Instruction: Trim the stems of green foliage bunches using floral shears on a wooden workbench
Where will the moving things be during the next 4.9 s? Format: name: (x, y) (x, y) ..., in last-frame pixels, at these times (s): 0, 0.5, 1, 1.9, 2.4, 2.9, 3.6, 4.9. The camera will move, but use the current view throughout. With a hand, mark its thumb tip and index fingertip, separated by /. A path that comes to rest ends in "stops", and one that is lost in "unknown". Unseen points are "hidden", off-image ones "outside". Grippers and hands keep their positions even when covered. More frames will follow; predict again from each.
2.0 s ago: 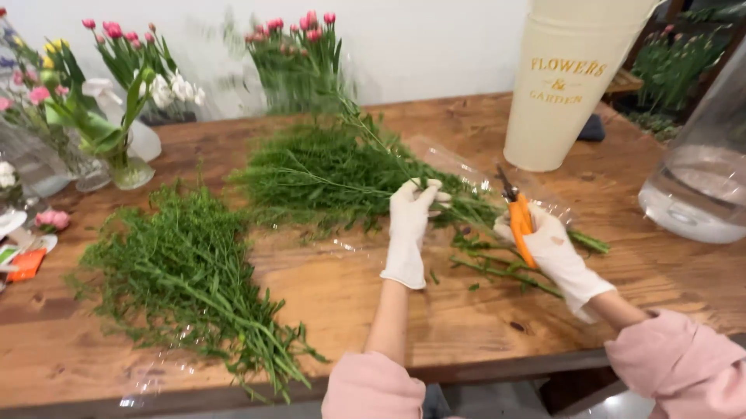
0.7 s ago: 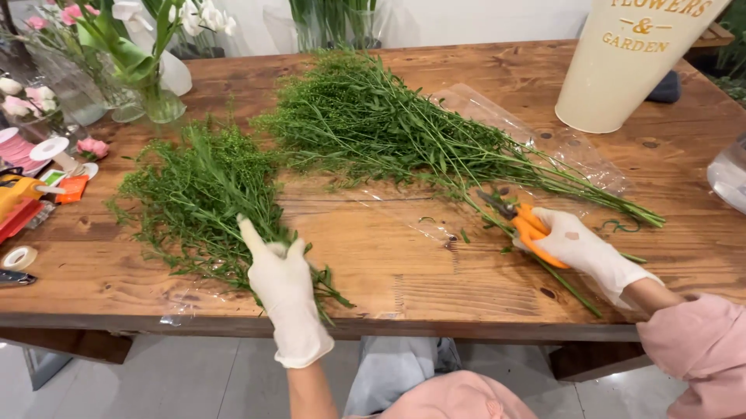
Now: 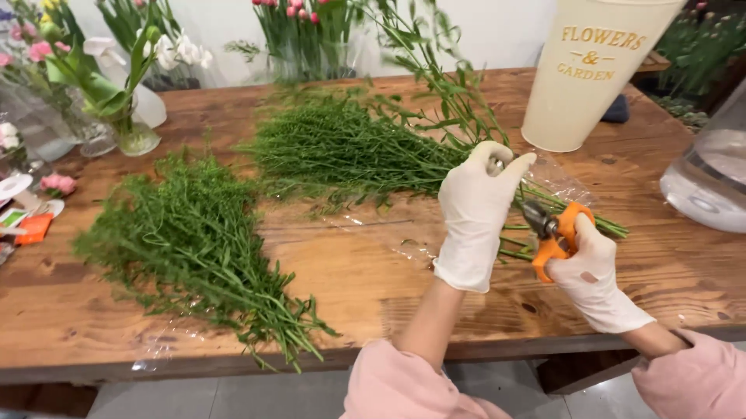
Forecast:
orange-handled floral shears: (554, 236) (527, 230) (508, 237) (501, 235) (494, 242) (491, 236) (468, 244) (476, 246)
branching green foliage stem: (495, 145) (442, 207) (445, 210) (438, 220) (435, 226) (438, 226) (418, 212) (418, 225)
small green leafy sprig: hidden hidden hidden hidden (375, 184) (358, 148) (141, 219) hidden
left hand: (532, 159)/(511, 166) (446, 198)/(442, 201) (443, 201)/(439, 202) (266, 288)/(240, 288) (438, 213)/(426, 219) (419, 194)/(417, 199) (235, 257)/(232, 260) (397, 215)/(397, 221)
right hand: (556, 259)/(573, 249) (528, 241)/(546, 237) (531, 252)/(533, 225) (502, 245)/(518, 232) (517, 257)/(512, 227) (510, 255)/(510, 229) (459, 264)/(458, 245) (464, 230)/(475, 272)

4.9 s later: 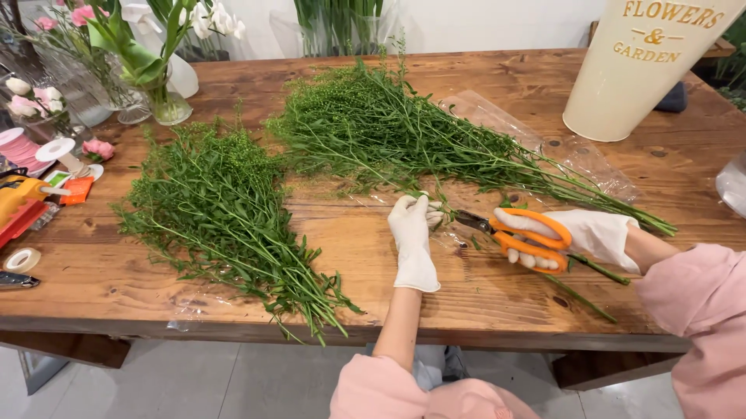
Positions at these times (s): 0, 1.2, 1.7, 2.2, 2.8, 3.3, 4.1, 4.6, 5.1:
orange-handled floral shears: (508, 233) (574, 268) (576, 298) (560, 262) (565, 253) (560, 260) (562, 245) (568, 178) (564, 176)
branching green foliage stem: (449, 207) (458, 210) (466, 203) (463, 177) (465, 175) (467, 170) (456, 161) (196, 185) (234, 264)
left hand: (425, 196)/(424, 203) (410, 205)/(409, 210) (459, 198)/(451, 201) (463, 165)/(462, 175) (453, 164)/(454, 171) (459, 160)/(463, 168) (462, 151)/(459, 157) (200, 166)/(213, 178) (257, 254)/(254, 275)
right hand: (497, 215)/(505, 259) (718, 361)/(622, 305) (590, 265)/(559, 331) (576, 233)/(533, 290) (571, 235)/(545, 278) (564, 258)/(547, 291) (555, 247)/(551, 270) (567, 194)/(586, 184) (580, 189)/(585, 178)

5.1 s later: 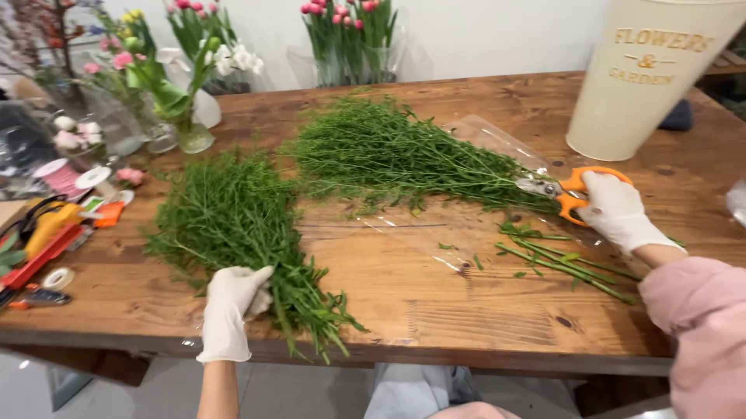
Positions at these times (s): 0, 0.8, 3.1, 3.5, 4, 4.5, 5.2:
orange-handled floral shears: (568, 191) (594, 193) (629, 208) (645, 197) (744, 172) (744, 177) (620, 248)
short-stemmed green foliage bunch: (239, 230) (239, 230) (144, 177) (277, 158) (318, 172) (317, 187) (317, 187)
long-stemmed green foliage bunch: (414, 157) (436, 152) (481, 142) (493, 146) (499, 140) stops
branching green foliage stem: hidden hidden hidden hidden (640, 103) (652, 64) (539, 178)
left hand: (272, 268)/(268, 288) (381, 234)/(368, 242) (176, 221)/(124, 204) (300, 208)/(260, 179) (325, 217)/(296, 188) (464, 182)/(464, 166) (530, 155)/(509, 153)
right hand: (585, 204)/(589, 193) (584, 199)/(596, 201) (624, 221)/(643, 219) (647, 211)/(655, 214) (699, 181)/(727, 171) (688, 185)/(718, 177) (586, 258)/(590, 257)

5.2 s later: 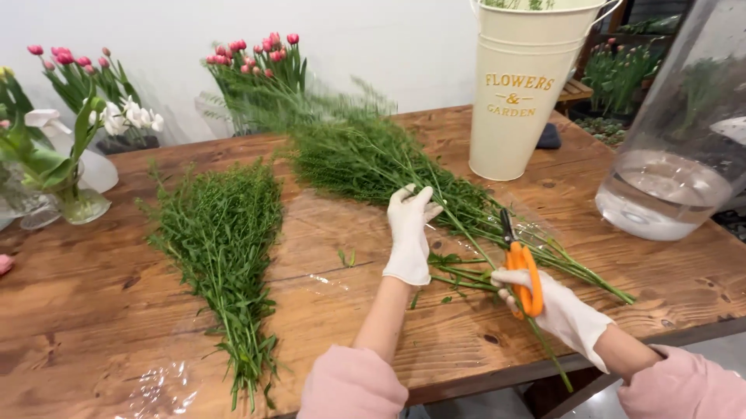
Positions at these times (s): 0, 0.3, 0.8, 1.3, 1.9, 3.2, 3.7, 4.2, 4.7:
orange-handled floral shears: (519, 262) (502, 273) (498, 259) (482, 262) (480, 256) (460, 247) (457, 250) (487, 231) (503, 262)
branching green foliage stem: (443, 207) (446, 246) (440, 257) (437, 260) (413, 251) (413, 251) (416, 248) (439, 229) (440, 228)
left hand: (430, 188)/(414, 187) (437, 211)/(389, 215) (413, 227)/(364, 221) (420, 227)/(420, 225) (241, 304)/(227, 280) (363, 226)/(360, 216) (277, 294)/(261, 281) (407, 214)/(412, 205) (429, 203)/(425, 196)
right hand: (494, 275)/(498, 273) (483, 285)/(491, 272) (499, 270)/(504, 252) (489, 275)/(505, 250) (481, 268)/(490, 251) (463, 263)/(472, 242) (445, 265)/(455, 250) (466, 254)/(470, 237) (483, 276)/(485, 254)

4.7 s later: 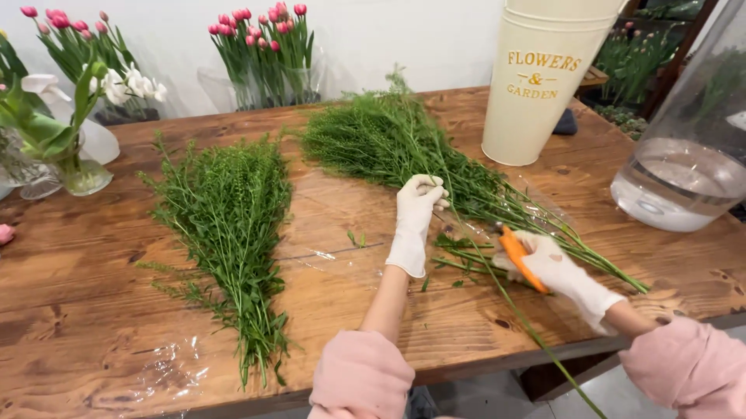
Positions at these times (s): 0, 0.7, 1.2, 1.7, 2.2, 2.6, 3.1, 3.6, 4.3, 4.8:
orange-handled floral shears: (515, 251) (514, 235) (528, 244) (527, 249) (477, 257) (506, 230) (549, 237) (525, 243) (520, 247) (513, 249)
branching green foliage stem: (455, 215) (456, 229) (476, 231) (481, 233) (456, 215) (481, 195) (508, 162) (479, 195) (474, 190) (443, 184)
small green leafy sprig: hidden hidden (425, 171) (434, 165) (254, 194) (228, 257) hidden hidden hidden hidden
left hand: (442, 189)/(439, 182) (437, 191)/(438, 181) (447, 208)/(434, 191) (468, 203)/(457, 185) (298, 258)/(265, 231) (251, 317)/(247, 291) (442, 203)/(444, 190) (470, 182)/(463, 177) (461, 185)/(451, 172) (447, 183)/(438, 174)
right hand: (495, 264)/(497, 243) (512, 246)/(539, 229) (527, 255)/(550, 238) (553, 264)/(559, 245) (475, 261)/(478, 251) (515, 251)/(513, 242) (505, 239)/(517, 220) (494, 253)/(500, 241) (519, 263)/(521, 245) (515, 256)/(531, 256)

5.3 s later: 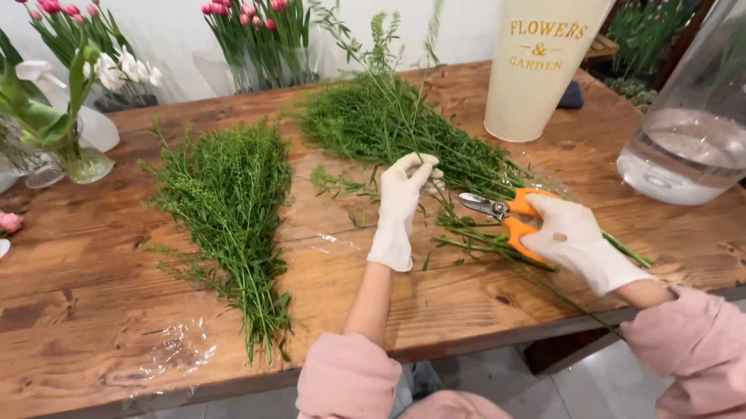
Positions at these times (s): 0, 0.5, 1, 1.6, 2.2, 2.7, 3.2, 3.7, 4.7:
orange-handled floral shears: (511, 214) (500, 215) (491, 214) (487, 228) (490, 236) (506, 236) (481, 234) (551, 232) (471, 245)
branching green foliage stem: (434, 186) (437, 187) (436, 195) (421, 221) (440, 201) (464, 202) (432, 190) (397, 162) (363, 159)
small green leafy sprig: hidden (411, 124) (413, 126) (353, 137) (230, 248) hidden hidden hidden hidden
left hand: (431, 165)/(434, 159) (433, 166)/(438, 161) (436, 168)/(441, 161) (368, 184)/(368, 173) (242, 306)/(231, 288) (415, 214)/(407, 195) (442, 189)/(434, 172) (391, 146)/(385, 131) (357, 145)/(352, 132)
right hand: (520, 236)/(525, 196) (513, 238)/(520, 204) (503, 232)/(510, 208) (481, 250)/(485, 230) (496, 249)/(509, 244) (515, 255)/(530, 240) (493, 255)/(501, 231) (519, 244)/(512, 232) (472, 225)/(456, 266)

